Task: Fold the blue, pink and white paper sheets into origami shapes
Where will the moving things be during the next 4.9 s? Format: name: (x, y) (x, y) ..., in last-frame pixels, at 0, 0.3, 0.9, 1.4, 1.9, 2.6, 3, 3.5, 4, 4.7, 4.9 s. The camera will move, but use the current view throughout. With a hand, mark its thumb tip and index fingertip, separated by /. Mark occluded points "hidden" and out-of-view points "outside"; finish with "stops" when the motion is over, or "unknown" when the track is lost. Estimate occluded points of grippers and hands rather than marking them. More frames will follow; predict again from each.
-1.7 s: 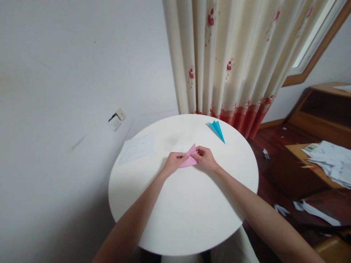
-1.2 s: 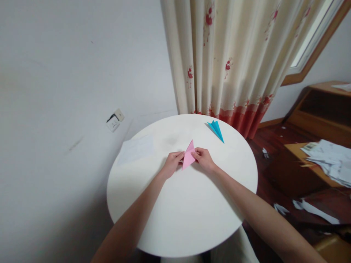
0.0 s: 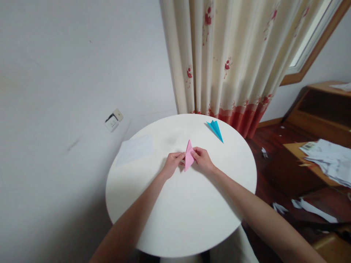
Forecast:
pink origami paper: (189, 156) (188, 158) (187, 157) (184, 158) (186, 157) (187, 154) (188, 157) (190, 159) (186, 149) (188, 156) (188, 159)
left hand: (186, 153)/(189, 159) (186, 152)/(189, 159) (189, 156)/(190, 153) (187, 159)/(189, 152) (186, 156)/(188, 148) (188, 155)/(185, 146) (182, 149)/(184, 148) (185, 159)/(187, 152) (183, 154)/(183, 152) stops
right hand: (190, 151)/(189, 154) (189, 152)/(187, 154) (190, 153)/(190, 148) (188, 155)/(188, 146) (188, 157)/(184, 154) (191, 152)/(188, 147) (191, 152)/(190, 147) (192, 151)/(190, 153) (196, 144)/(192, 150) (193, 156)/(190, 152) (192, 157)/(190, 153)

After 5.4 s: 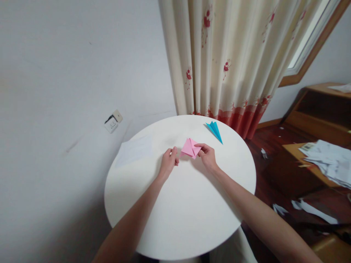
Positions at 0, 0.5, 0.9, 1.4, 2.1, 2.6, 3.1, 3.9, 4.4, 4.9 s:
pink origami paper: (191, 148) (186, 152) (188, 148) (186, 150) (189, 150) (184, 152) (184, 154) (184, 154) (184, 154) (186, 156)
left hand: (177, 147)/(177, 154) (178, 147)/(184, 147) (185, 152)/(186, 146) (181, 151)/(182, 143) (185, 154)/(183, 153) (179, 149)/(179, 154) (183, 152)/(183, 152) (178, 155)/(181, 149) (178, 149)/(178, 143) (184, 154)/(183, 152)
right hand: (198, 151)/(195, 146) (194, 155)/(189, 152) (194, 150)/(192, 147) (192, 153)/(191, 149) (192, 150)/(191, 153) (190, 151)/(193, 159) (190, 150)/(190, 161) (188, 156)/(187, 151) (191, 152)/(191, 154) (191, 153)/(190, 155)

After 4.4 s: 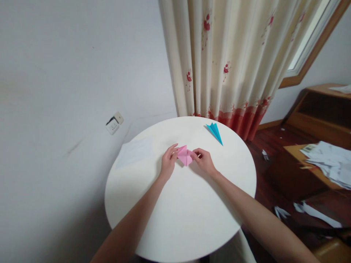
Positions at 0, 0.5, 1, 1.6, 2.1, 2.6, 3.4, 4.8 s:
left hand: (178, 151)/(178, 145) (184, 156)/(183, 154) (182, 154)/(179, 150) (188, 160)/(188, 157) (185, 155)/(184, 149) (185, 155)/(184, 157) (185, 156)/(183, 151) (185, 156)/(185, 157)

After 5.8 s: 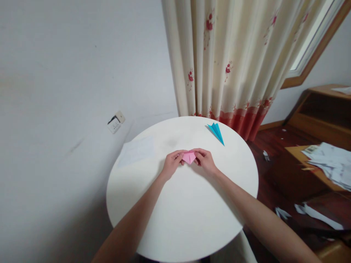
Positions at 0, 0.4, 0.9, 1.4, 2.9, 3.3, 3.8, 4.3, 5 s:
left hand: (185, 155)/(187, 154) (189, 160)/(189, 156) (185, 153)/(180, 149) (188, 154)/(188, 153) (187, 156)/(191, 153) (188, 155)/(188, 153) (188, 158)/(189, 160) (189, 156)/(189, 159) (180, 152)/(181, 154)
right hand: (194, 153)/(190, 153) (193, 154)/(190, 154) (190, 156)/(188, 159) (189, 155)/(183, 148) (194, 156)/(188, 153) (192, 153)/(188, 152) (192, 159)/(190, 162) (193, 158)/(190, 162) (195, 155)/(192, 158)

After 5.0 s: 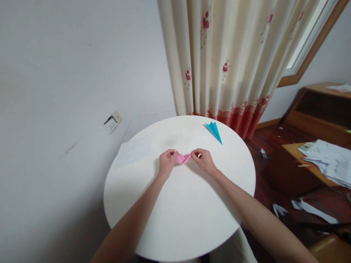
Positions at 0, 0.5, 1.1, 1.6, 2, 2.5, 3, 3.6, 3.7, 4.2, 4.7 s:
pink origami paper: (183, 159) (187, 150) (201, 135) stops
white paper sheet: (134, 151) (134, 151) (130, 153) (177, 184) (175, 192) (177, 181) (179, 167) (182, 165) (181, 168) (180, 155) (181, 157)
left hand: (178, 152)/(179, 153) (174, 149)/(173, 146) (146, 152)/(142, 151) (178, 189)/(178, 173) (170, 182)/(171, 179) (171, 170)/(170, 174) (178, 158)/(180, 164) (180, 163)/(180, 165) (181, 166)/(180, 165) (177, 154)/(177, 155) (178, 154)/(173, 146)
right hand: (193, 155)/(190, 157) (198, 149)/(196, 151) (206, 135)/(205, 137) (182, 178)/(180, 165) (186, 177)/(185, 174) (189, 148)/(195, 152) (193, 146)/(193, 147) (195, 148)/(196, 142) (195, 147)/(196, 142) (190, 153)/(193, 144) (191, 154)/(193, 142)

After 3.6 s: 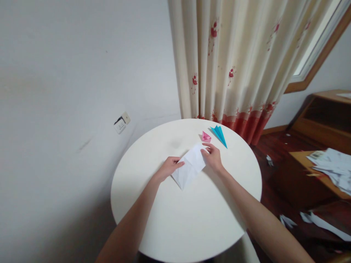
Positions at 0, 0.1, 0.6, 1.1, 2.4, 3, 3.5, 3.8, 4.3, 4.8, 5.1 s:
white paper sheet: (190, 165) (188, 167) (188, 155) (189, 157) (189, 166) stops
left hand: (186, 164)/(186, 166) (187, 167)/(185, 167) (184, 155)/(183, 156) (184, 155)/(179, 147) (180, 160)/(182, 160) (181, 160)/(182, 159) (178, 156)/(178, 156) (182, 157)/(180, 154) (186, 159)/(186, 159) (184, 157)/(180, 151) (184, 158)/(181, 150)
right hand: (200, 150)/(201, 145) (201, 149)/(202, 145) (196, 155)/(199, 146) (197, 155)/(199, 144) (203, 149)/(205, 143) (201, 153)/(200, 153) (198, 155)/(196, 156) (195, 159)/(193, 159) (193, 160)/(193, 160) (191, 160)/(192, 162) (192, 161)/(191, 154)

